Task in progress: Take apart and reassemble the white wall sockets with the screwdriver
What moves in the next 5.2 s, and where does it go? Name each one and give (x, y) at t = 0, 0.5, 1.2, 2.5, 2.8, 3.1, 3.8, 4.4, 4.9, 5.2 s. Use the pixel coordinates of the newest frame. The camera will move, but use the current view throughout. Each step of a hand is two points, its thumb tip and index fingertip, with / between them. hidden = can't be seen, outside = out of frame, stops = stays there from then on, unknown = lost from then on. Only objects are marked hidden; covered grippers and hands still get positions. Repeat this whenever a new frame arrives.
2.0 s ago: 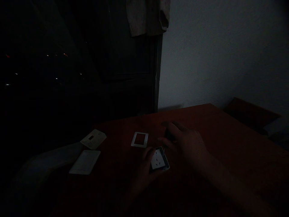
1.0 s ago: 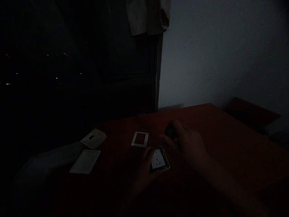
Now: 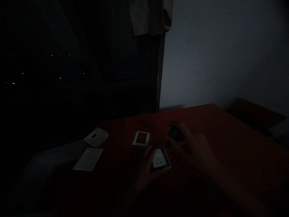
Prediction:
green-handled screwdriver: (172, 137) (186, 139) (184, 139) (172, 142) (167, 141) (165, 142) (160, 143) (159, 144) (163, 142) (162, 142)
left hand: (162, 170)/(159, 148) (117, 157)/(117, 155) (125, 159)/(130, 156) (149, 162)/(154, 160) (149, 161)/(154, 160) (148, 161)/(152, 158) (148, 162)/(152, 161) stops
right hand: (169, 138)/(170, 126) (186, 135)/(188, 125) (184, 135)/(186, 126) (172, 140)/(173, 128) (166, 142)/(166, 130) (163, 142)/(163, 130) (159, 145)/(156, 134) (157, 145)/(154, 135) (160, 143)/(158, 135) (160, 144)/(158, 135)

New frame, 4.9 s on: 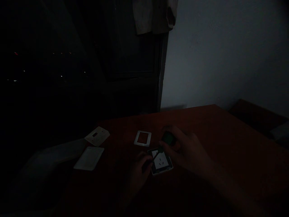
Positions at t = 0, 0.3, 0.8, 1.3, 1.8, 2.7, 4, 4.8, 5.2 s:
green-handled screwdriver: (166, 142) (165, 142) (161, 143) (159, 142) (158, 141) (157, 141) (159, 142) (155, 141) (155, 141)
left hand: (151, 163)/(155, 162) (151, 163)/(155, 162) (151, 163)/(154, 159) (151, 163)/(155, 159) (151, 165)/(154, 157) (152, 166)/(154, 157) (155, 171)/(152, 150) stops
right hand: (163, 143)/(161, 134) (164, 144)/(161, 135) (156, 144)/(160, 137) (157, 143)/(153, 134) (156, 141)/(151, 130) (156, 142)/(150, 128) (155, 141)/(151, 130) (150, 141)/(151, 131) (152, 141)/(149, 129)

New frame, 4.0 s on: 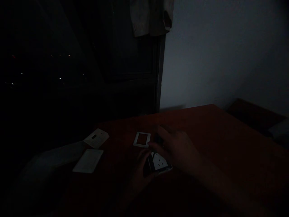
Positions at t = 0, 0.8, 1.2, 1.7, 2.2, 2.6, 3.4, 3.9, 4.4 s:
right hand: (153, 142)/(150, 132) (148, 143)/(149, 132) (151, 142)/(147, 130) (152, 140)/(147, 128) (153, 142)/(145, 125) (152, 144)/(144, 126) (150, 145)/(145, 128) (153, 141)/(149, 129) (153, 144)/(144, 128)

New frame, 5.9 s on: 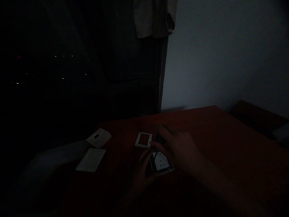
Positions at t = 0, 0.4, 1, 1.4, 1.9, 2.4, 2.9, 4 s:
green-handled screwdriver: (158, 143) (157, 143) (159, 143) (159, 143) (160, 143) (173, 142) (174, 143) (171, 152)
white square socket cover frame: (144, 140) (144, 140) (144, 140) (144, 140) (144, 140) (144, 140) (145, 141) (162, 161)
left hand: (157, 173)/(153, 151) (158, 173)/(153, 151) (157, 174)/(154, 151) (157, 174)/(153, 151) (158, 174)/(154, 151) (141, 151)/(144, 143) (141, 148)/(142, 150) (158, 174)/(157, 151)
right hand: (155, 142)/(152, 131) (156, 145)/(150, 129) (154, 144)/(153, 134) (159, 147)/(152, 133) (155, 145)/(157, 136) (178, 141)/(174, 143) (173, 147)/(171, 149) (168, 156)/(167, 154)

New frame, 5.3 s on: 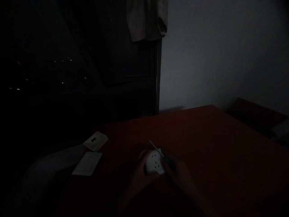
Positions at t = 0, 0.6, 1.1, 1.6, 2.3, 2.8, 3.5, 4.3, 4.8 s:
green-handled screwdriver: (165, 158) (165, 157) (203, 133) (214, 132) (165, 150) (166, 149) (168, 149) (169, 149) (172, 148)
white five-hole wall socket: (155, 163) (154, 163) (189, 137) (196, 136) stops
white square socket cover frame: (155, 163) (155, 163) (189, 137) (196, 135) stops
white plastic mounting box: (96, 141) (96, 141) (96, 141) (96, 141) (94, 142) (118, 146) (155, 153) stops
white wall switch panel: (87, 163) (87, 163) (87, 163) (87, 163) (87, 163) (87, 163) (87, 163) (89, 164) (119, 159)
left hand: (158, 174)/(152, 152) (149, 166)/(147, 154) (187, 140)/(182, 131) (193, 144)/(187, 131) (114, 141)/(110, 136) unknown
right hand: (164, 161)/(162, 152) (164, 159)/(163, 162) (196, 135)/(197, 141) (206, 133)/(206, 137) (163, 154)/(162, 154) (163, 153)/(162, 152) (165, 152)/(164, 149) (166, 154)/(165, 149) (171, 151)/(170, 147)

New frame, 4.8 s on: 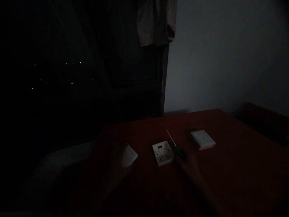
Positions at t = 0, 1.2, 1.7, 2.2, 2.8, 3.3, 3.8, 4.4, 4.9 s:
green-handled screwdriver: (177, 149) (176, 188) (173, 188) (174, 186) (174, 188) (174, 187) (172, 183) stops
white wall switch panel: (128, 157) (148, 162) (147, 161) (147, 161) (146, 161) (146, 161) (147, 161) (148, 163) (146, 167)
white square switch cover frame: hidden (148, 161) (147, 161) (147, 160) (147, 161) (147, 161) (148, 161) (148, 162) (141, 152)
left hand: (131, 164)/(129, 146) (148, 171)/(148, 151) (146, 169)/(146, 150) (147, 168)/(146, 151) (147, 169)/(146, 151) (146, 169)/(146, 151) (147, 169)/(147, 151) (148, 171)/(148, 152) (144, 158)/(142, 142)
right hand: (176, 153)/(175, 149) (184, 202)/(173, 182) (178, 194)/(171, 180) (179, 195)/(171, 180) (180, 198)/(172, 182) (180, 198)/(172, 184) (181, 196)/(168, 178) (178, 193)/(167, 178) (175, 183)/(167, 177)

